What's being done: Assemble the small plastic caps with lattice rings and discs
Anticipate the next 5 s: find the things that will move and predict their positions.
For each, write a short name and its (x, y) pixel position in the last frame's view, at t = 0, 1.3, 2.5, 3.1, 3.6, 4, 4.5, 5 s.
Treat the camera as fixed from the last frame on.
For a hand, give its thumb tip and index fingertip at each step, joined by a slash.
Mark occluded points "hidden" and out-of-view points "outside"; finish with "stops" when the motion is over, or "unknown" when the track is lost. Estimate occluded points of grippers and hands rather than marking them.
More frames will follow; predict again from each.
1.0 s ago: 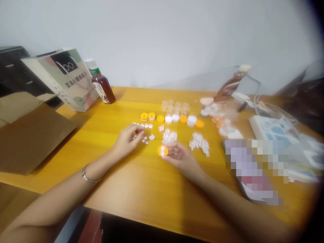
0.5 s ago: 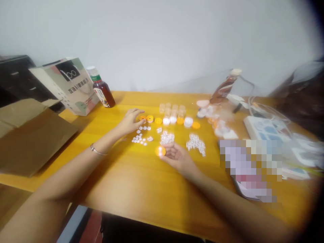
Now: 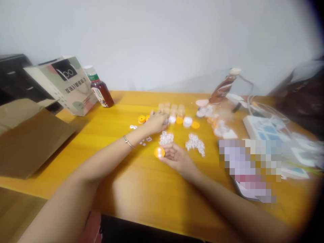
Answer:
white plastic cap insert: hidden (151, 144) (156, 154) (155, 157) (153, 159) (153, 160) (155, 164) (149, 162)
left hand: (168, 123)/(169, 119) (148, 146)/(152, 138) (158, 161)/(159, 152) (156, 165)/(161, 154) (154, 166)/(159, 154) (153, 165)/(157, 158) (157, 173)/(161, 158) (157, 156)/(160, 152)
right hand: (160, 159)/(161, 149) (159, 157)/(161, 148) (159, 160)/(159, 151) (158, 163)/(159, 153) (169, 151)/(170, 148) (187, 143)/(196, 151) (186, 148)/(190, 154) (162, 163)/(165, 169)

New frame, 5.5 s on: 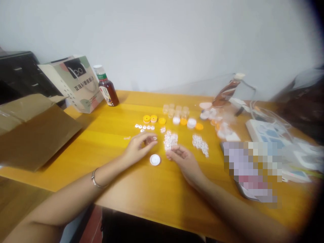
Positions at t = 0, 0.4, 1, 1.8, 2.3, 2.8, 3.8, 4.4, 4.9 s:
white lattice ring: (155, 140) (155, 141) (156, 144) (162, 149) stops
left hand: (156, 143)/(158, 137) (155, 140)/(156, 140) (156, 142)/(155, 142) (161, 148)/(165, 145) (160, 148)/(166, 144) (161, 148)/(167, 144) (163, 151)/(165, 146) (159, 153)/(164, 153) (157, 153)/(160, 157)

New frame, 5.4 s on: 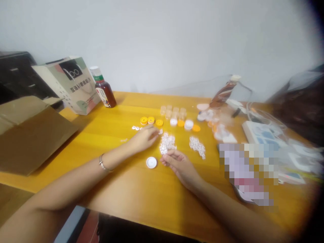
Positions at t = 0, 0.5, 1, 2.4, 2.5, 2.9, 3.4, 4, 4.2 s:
white lattice stem piece: (164, 151) (165, 150) (165, 150) (161, 155) (161, 155) (161, 152) (161, 151) (150, 156) (151, 157)
white lattice ring: (160, 132) (158, 136) (155, 142) (159, 153) (159, 153) (160, 151) (160, 149) hidden hidden
left hand: (158, 135)/(160, 135) (157, 133)/(159, 134) (155, 144)/(158, 139) (158, 154)/(162, 150) (158, 155)/(162, 151) (161, 152)/(166, 147) (162, 149)/(163, 143) (152, 157)/(154, 156) (153, 159)/(155, 158)
right hand: (164, 156)/(166, 157) (165, 154)/(168, 156) (166, 154)/(167, 155) (162, 158)/(162, 161) (162, 157)/(162, 161) (162, 152)/(162, 159) (162, 151)/(162, 159) (153, 167)/(154, 161) (153, 166)/(154, 161)

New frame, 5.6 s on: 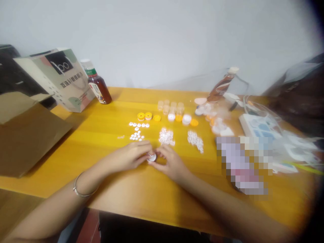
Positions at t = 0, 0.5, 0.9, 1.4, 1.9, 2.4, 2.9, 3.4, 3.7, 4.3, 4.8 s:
white plastic cap insert: (152, 157) (156, 156) (158, 156) (162, 150) (163, 148) (165, 149) (164, 150) (163, 151) (163, 152) (163, 155) (162, 158)
white lattice stem piece: (151, 155) (155, 153) (157, 153) (161, 148) (162, 146) hidden hidden hidden hidden hidden hidden
clear plastic cup: (160, 106) (160, 106) (160, 106) (160, 106) (156, 102) (163, 143) (163, 146) (161, 146) (161, 147) (163, 148) (160, 150)
left hand: (151, 156)/(154, 158) (154, 155)/(158, 153) (157, 154)/(160, 152) (158, 110)/(159, 104) (158, 103)/(155, 101) (161, 143)/(162, 136) (161, 147)/(162, 139) (161, 148)/(163, 141) (160, 149)/(160, 143) (159, 147)/(165, 141) (158, 148)/(168, 143)
right hand: (152, 161)/(154, 158) (153, 161)/(154, 157) (155, 162)/(154, 155) (159, 157)/(160, 146) (161, 154)/(161, 146) (161, 154)/(160, 146) (161, 155)/(160, 147) (160, 156)/(158, 148) (160, 158)/(158, 150) (162, 157)/(160, 157) (163, 156)/(162, 161)

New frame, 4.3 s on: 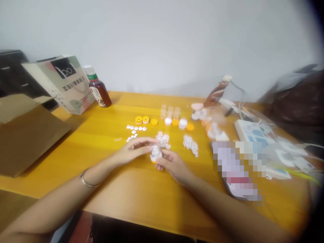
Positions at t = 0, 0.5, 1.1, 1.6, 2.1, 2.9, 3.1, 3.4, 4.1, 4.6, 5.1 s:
left hand: (152, 149)/(158, 144) (151, 150)/(161, 146) (152, 151)/(161, 146) (153, 152)/(159, 142) (153, 154)/(159, 147) (150, 153)/(158, 142) (152, 152)/(154, 145) (150, 150)/(155, 140) (153, 153)/(158, 150) (155, 153)/(155, 152) (155, 152)/(157, 147)
right hand: (154, 159)/(154, 159) (156, 158)/(155, 163) (155, 160)/(152, 161) (153, 159)/(151, 156) (153, 161)/(151, 162) (156, 157)/(154, 159) (154, 160)/(154, 161) (154, 160)/(154, 162) (152, 162)/(151, 162) (155, 161)/(153, 164) (160, 154)/(155, 161)

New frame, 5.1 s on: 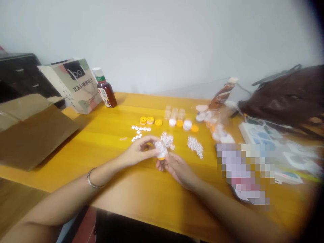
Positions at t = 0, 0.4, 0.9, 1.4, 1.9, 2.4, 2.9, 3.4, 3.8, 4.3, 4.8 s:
white plastic cap insert: (162, 155) (166, 153) (161, 151) (174, 143) hidden hidden hidden hidden hidden hidden hidden
clear plastic cup: (160, 148) (162, 147) (160, 147) (172, 142) hidden hidden hidden hidden hidden hidden hidden
small white disc: (133, 127) (133, 127) (133, 127) (133, 127) (133, 127) (133, 127) (133, 127) (140, 137) (147, 147) (156, 160) (156, 160)
left hand: (161, 151)/(163, 147) (166, 158)/(165, 154) (164, 154)/(162, 150) (166, 166)/(163, 151) (166, 181)/(168, 172) (165, 180)/(169, 171) (163, 172)/(165, 168) (133, 126)/(137, 124) (140, 129)/(143, 128) (156, 162)/(160, 163) (157, 158)/(159, 154)
right hand: (165, 154)/(160, 161) (171, 146)/(160, 162) (165, 152)/(160, 157) (172, 146)/(176, 139) unknown

